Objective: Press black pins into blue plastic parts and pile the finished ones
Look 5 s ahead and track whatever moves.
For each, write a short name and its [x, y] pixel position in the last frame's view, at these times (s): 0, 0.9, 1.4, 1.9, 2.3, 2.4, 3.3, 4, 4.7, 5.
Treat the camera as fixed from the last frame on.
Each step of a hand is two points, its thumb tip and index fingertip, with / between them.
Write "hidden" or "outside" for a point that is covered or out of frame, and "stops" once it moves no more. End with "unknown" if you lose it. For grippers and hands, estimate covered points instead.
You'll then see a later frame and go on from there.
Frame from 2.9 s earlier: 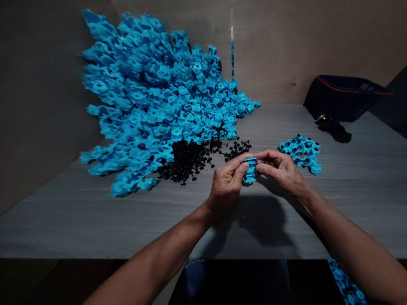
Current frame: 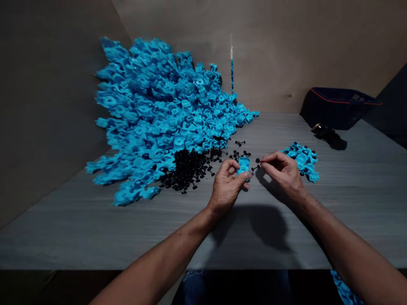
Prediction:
blue plastic part: [244, 168] [249, 173] [250, 176] [249, 174] [249, 176] [248, 176] hidden hidden hidden hidden
blue plastic part: hidden hidden hidden hidden hidden hidden [223, 155] [238, 169] [250, 177] [249, 178]
black pin: [257, 164] [252, 172] [252, 173] hidden hidden hidden hidden hidden hidden hidden
black pin: hidden hidden hidden hidden hidden hidden [256, 169] [261, 161] [251, 176] [250, 176]
left hand: [253, 173]/[239, 169] [257, 179]/[249, 166] [247, 171]/[250, 165] [248, 170]/[247, 164] [249, 172]/[248, 165] [249, 172]/[249, 166] [228, 160]/[219, 148] [244, 170]/[235, 159] [257, 178]/[254, 167] [254, 178]/[253, 168]
right hand: [260, 164]/[263, 165] [255, 173]/[255, 173] [256, 172]/[255, 176] [257, 174]/[257, 170] [253, 173]/[251, 169] [253, 174]/[251, 169] [259, 172]/[253, 158] [264, 164]/[263, 167] [254, 176]/[251, 181] [255, 176]/[252, 181]

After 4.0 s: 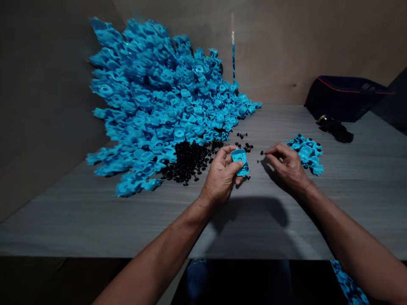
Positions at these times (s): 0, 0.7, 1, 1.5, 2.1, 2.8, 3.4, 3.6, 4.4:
blue plastic part: [240, 162] [252, 169] [250, 170] [247, 167] [249, 170] [247, 141] [286, 144] stops
black pin: [264, 153] [253, 168] [252, 168] [248, 169] hidden hidden hidden hidden hidden
black pin: hidden hidden hidden hidden hidden [245, 173] [246, 176] [246, 176] [251, 164]
left hand: [246, 162]/[237, 151] [259, 170]/[256, 159] [256, 170]/[255, 160] [249, 159]/[249, 155] [248, 165]/[250, 160] [251, 140]/[250, 130] [221, 135]/[222, 129] [226, 137]/[229, 135] [232, 143]/[226, 143]
right hand: [267, 156]/[265, 159] [257, 168]/[254, 173] [258, 168]/[255, 173] [260, 163]/[257, 152] [253, 168]/[253, 164] [247, 172]/[242, 162] [253, 175]/[249, 179] [254, 176]/[251, 179] [257, 167]/[256, 168]

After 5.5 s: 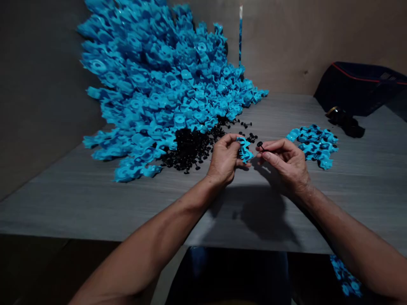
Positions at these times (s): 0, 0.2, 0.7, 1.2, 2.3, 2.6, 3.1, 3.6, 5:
blue plastic part: [245, 150] [248, 153] [253, 151] [258, 146] [258, 155] [259, 156] [259, 156] [260, 157] [258, 160]
left hand: [245, 142]/[243, 139] [248, 142]/[247, 143] [255, 153]/[254, 139] [249, 144]/[254, 145] [266, 155]/[262, 140] [266, 158]/[263, 143] [266, 157]/[261, 144] [264, 158]/[262, 144] [263, 149]/[260, 148]
right hand: [261, 154]/[265, 152] [254, 159]/[259, 156] [256, 159]/[261, 157] [262, 151]/[269, 150] [262, 156]/[261, 159] [263, 156]/[261, 161] [266, 155]/[263, 160] [267, 154]/[265, 161] [263, 150]/[261, 153]

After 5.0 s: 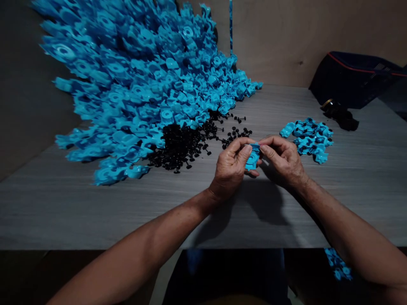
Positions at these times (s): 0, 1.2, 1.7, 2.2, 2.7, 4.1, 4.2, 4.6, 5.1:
blue plastic part: hidden [232, 141] [239, 146] [241, 149] [250, 154] stops
black pin: hidden [272, 136] [265, 148] [264, 140] [252, 153] [249, 155] hidden hidden hidden
left hand: [257, 145]/[254, 144] [237, 140]/[226, 136] [244, 140]/[239, 140] [247, 142]/[239, 139] [257, 151]/[250, 135] [253, 144]/[253, 138] [252, 144]/[253, 138] [254, 145]/[254, 138] [255, 145]/[254, 137]
right hand: [257, 146]/[256, 149] [278, 138]/[273, 133] [270, 149]/[265, 148] [268, 143]/[270, 142] [254, 155]/[253, 155] [258, 154]/[256, 146] [258, 152]/[254, 145] [258, 149]/[257, 142] [259, 149]/[259, 150]

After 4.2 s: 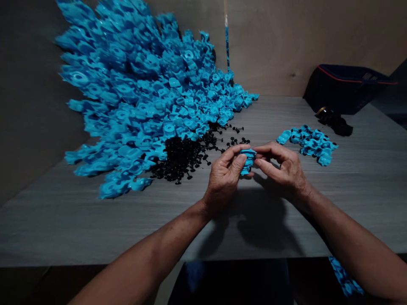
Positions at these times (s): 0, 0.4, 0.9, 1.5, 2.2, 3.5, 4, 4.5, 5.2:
blue plastic part: hidden hidden hidden hidden hidden hidden hidden [233, 132] [217, 163]
left hand: [249, 155]/[250, 149] [251, 156]/[251, 149] [252, 156]/[252, 147] [252, 156]/[252, 148] [250, 158]/[251, 149] [227, 139]/[225, 135] [226, 122]/[225, 111] [232, 137]/[239, 130] [228, 160]/[221, 153]
right hand: [255, 161]/[251, 155] [254, 159]/[254, 152] [256, 159]/[257, 160] [256, 161]/[255, 163] [253, 162]/[256, 149] [285, 148]/[286, 121] [256, 159]/[254, 158] [256, 159]/[252, 149] [243, 174]/[237, 167]

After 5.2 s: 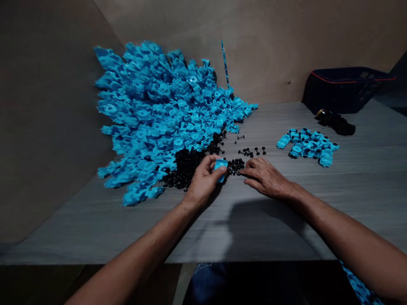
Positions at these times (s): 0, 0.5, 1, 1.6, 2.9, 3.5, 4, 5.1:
blue plastic part: [220, 169] [231, 158] [252, 177] [235, 165] [246, 168] stops
black pin: hidden hidden hidden [269, 152] [267, 147] [250, 166] [249, 166] hidden
left hand: [229, 167]/[223, 161] [238, 155]/[231, 149] [261, 173]/[256, 169] [239, 159]/[234, 155] [251, 168]/[245, 157] [255, 169]/[249, 156] [248, 163]/[250, 157] [248, 163]/[249, 157]
right hand: [245, 179]/[239, 173] [253, 165]/[249, 166] [287, 141]/[285, 140] [273, 151]/[270, 152] [269, 151]/[269, 151] [251, 168]/[250, 170] [253, 166]/[253, 170] [248, 166]/[249, 163]

